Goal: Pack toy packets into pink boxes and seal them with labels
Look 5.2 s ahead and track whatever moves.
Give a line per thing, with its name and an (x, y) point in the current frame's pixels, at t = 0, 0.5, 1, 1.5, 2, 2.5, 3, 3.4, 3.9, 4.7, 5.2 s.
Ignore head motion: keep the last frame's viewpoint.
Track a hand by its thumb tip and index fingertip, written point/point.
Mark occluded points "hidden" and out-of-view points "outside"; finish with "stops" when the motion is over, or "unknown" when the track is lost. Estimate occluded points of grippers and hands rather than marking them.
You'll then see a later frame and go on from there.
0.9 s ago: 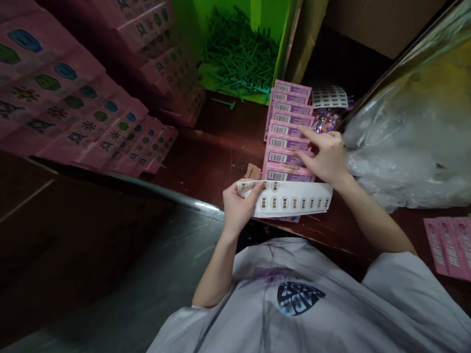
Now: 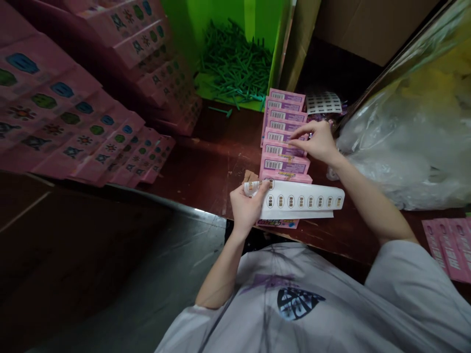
white sheet of gold oval labels: (294, 199) (300, 196) (305, 188) (317, 182) (316, 180) (316, 172) (309, 175) (304, 177) (301, 175) (292, 162) (296, 184)
left hand: (269, 181)/(265, 184) (275, 174)/(271, 180) (271, 163)/(269, 174) (272, 155)/(273, 169) (264, 154)/(266, 169) (273, 153)/(273, 165) unknown
right hand: (288, 140)/(290, 139) (277, 171)/(277, 170) (286, 131)/(287, 128) (273, 155)/(272, 153) (285, 119)/(288, 116) (271, 142)/(267, 139) (273, 154)/(277, 159) (283, 101)/(288, 98) (285, 111)/(289, 107) (284, 162)/(280, 146) (289, 157)/(288, 160)

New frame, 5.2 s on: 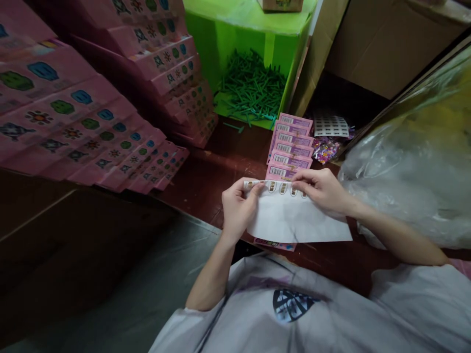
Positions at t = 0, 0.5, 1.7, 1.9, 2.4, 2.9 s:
white sheet of gold oval labels: (296, 213) (263, 214) (260, 195) (257, 193) (247, 195) (247, 193)
left hand: (260, 183)/(260, 185) (221, 190)/(220, 192) (224, 177)/(222, 181) (220, 175)/(218, 179) (211, 177)/(210, 181) (208, 174)/(207, 178)
right hand: (292, 186)/(290, 187) (295, 194)/(298, 196) (293, 166)/(291, 166) (291, 154)/(289, 157) (291, 125)/(292, 121) (274, 142)/(274, 142)

